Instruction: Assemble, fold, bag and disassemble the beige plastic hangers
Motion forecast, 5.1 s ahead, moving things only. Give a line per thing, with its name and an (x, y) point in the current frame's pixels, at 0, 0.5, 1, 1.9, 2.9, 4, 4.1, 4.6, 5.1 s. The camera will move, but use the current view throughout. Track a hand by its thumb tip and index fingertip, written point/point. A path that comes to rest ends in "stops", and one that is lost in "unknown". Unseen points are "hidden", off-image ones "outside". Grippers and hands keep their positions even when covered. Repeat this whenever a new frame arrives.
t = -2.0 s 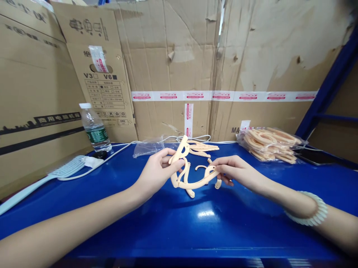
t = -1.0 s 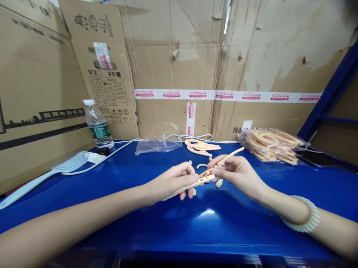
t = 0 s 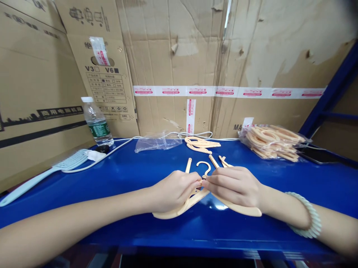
beige folding plastic hanger: (197, 195) (182, 188) (181, 179) (185, 180) (193, 171) (181, 163) stops
left hand: (201, 181)/(202, 192) (199, 165)/(200, 177) (194, 161)/(194, 159) (189, 163)/(194, 158) (195, 166)/(198, 170) (184, 153)/(184, 164) stops
right hand: (211, 188)/(205, 192) (228, 150)/(225, 155) (233, 170)/(224, 151) (229, 160)/(234, 161) (211, 181)/(209, 188) (226, 170)/(224, 176) (226, 171)/(222, 179) (222, 181)/(221, 182) (219, 178)/(219, 176)

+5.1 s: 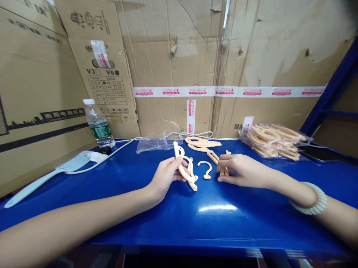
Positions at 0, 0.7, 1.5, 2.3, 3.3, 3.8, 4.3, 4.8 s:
beige folding plastic hanger: (183, 164) (194, 175) (197, 177) (201, 176) (190, 177) (192, 175) (197, 190) (188, 182)
left hand: (185, 155)/(187, 165) (197, 166)/(201, 172) (196, 174)/(200, 164) (198, 175)/(196, 170) (186, 160)/(188, 160) (190, 166)/(189, 149) (199, 188)/(196, 192) (189, 183)/(190, 185)
right hand: (220, 177)/(220, 175) (216, 176)/(205, 172) (208, 172)/(206, 180) (207, 179)/(213, 192) (232, 155)/(220, 155) (208, 187)/(208, 186) (202, 196)/(203, 194) (207, 173)/(204, 175)

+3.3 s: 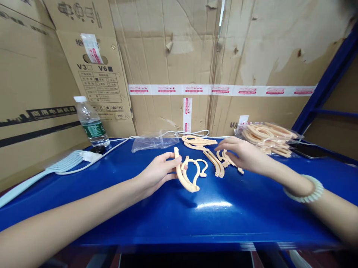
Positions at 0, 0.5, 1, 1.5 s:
beige folding plastic hanger: (186, 176) (187, 173) (192, 188) (183, 180)
left hand: (182, 158)/(184, 159) (185, 164)/(184, 147) (194, 186)/(191, 190) (184, 181)/(185, 183)
right hand: (227, 153)/(216, 153) (203, 184)/(203, 184) (197, 194)/(197, 192) (202, 171)/(199, 173)

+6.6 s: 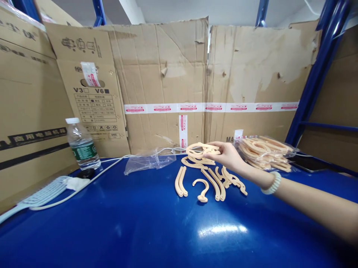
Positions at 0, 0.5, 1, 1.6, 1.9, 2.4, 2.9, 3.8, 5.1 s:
beige folding plastic hanger: (202, 151) (203, 165) (210, 157) (215, 157) (206, 186) (198, 201) (193, 190) (189, 232) (187, 220)
right hand: (203, 155)/(203, 147) (207, 168)/(205, 160) (220, 158)/(218, 152) (227, 158)/(223, 153) (217, 183)/(217, 172) (207, 204)/(202, 197) (216, 175)/(218, 181) (202, 213)/(202, 212) (219, 189)/(209, 182)

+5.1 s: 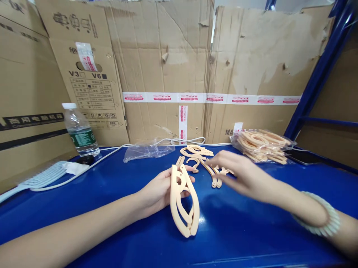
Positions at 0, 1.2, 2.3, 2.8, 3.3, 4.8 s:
beige folding plastic hanger: (184, 201) (178, 180) (178, 176) (178, 177) (176, 178) (179, 189)
left hand: (188, 175)/(192, 170) (183, 168)/(180, 184) (181, 165)/(181, 179) (182, 165)/(180, 181) (180, 165)/(179, 180) (186, 181)/(183, 178)
right hand: (216, 173)/(207, 167) (212, 181)/(210, 189) (219, 152)/(214, 152) (210, 178)/(206, 183) (210, 190)/(207, 193) (201, 199)/(185, 178)

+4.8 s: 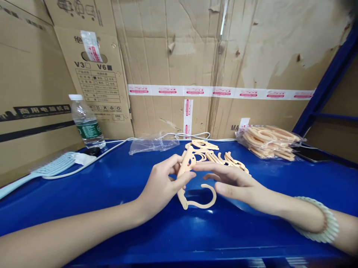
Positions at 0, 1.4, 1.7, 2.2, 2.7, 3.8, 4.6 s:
beige folding plastic hanger: (187, 180) (181, 195) (169, 193) (189, 189) (196, 187) (200, 204) (180, 168)
left hand: (195, 172)/(191, 170) (199, 180)/(189, 182) (187, 163)/(189, 175) (186, 164)/(188, 166) (188, 163)/(184, 159) (202, 204)/(195, 208) (180, 173)/(188, 170)
right hand: (212, 190)/(195, 169) (211, 187)/(222, 201) (231, 152)/(230, 157) (239, 159)/(226, 164) (214, 202)/(208, 196) (208, 212)/(206, 212) (212, 165)/(209, 163)

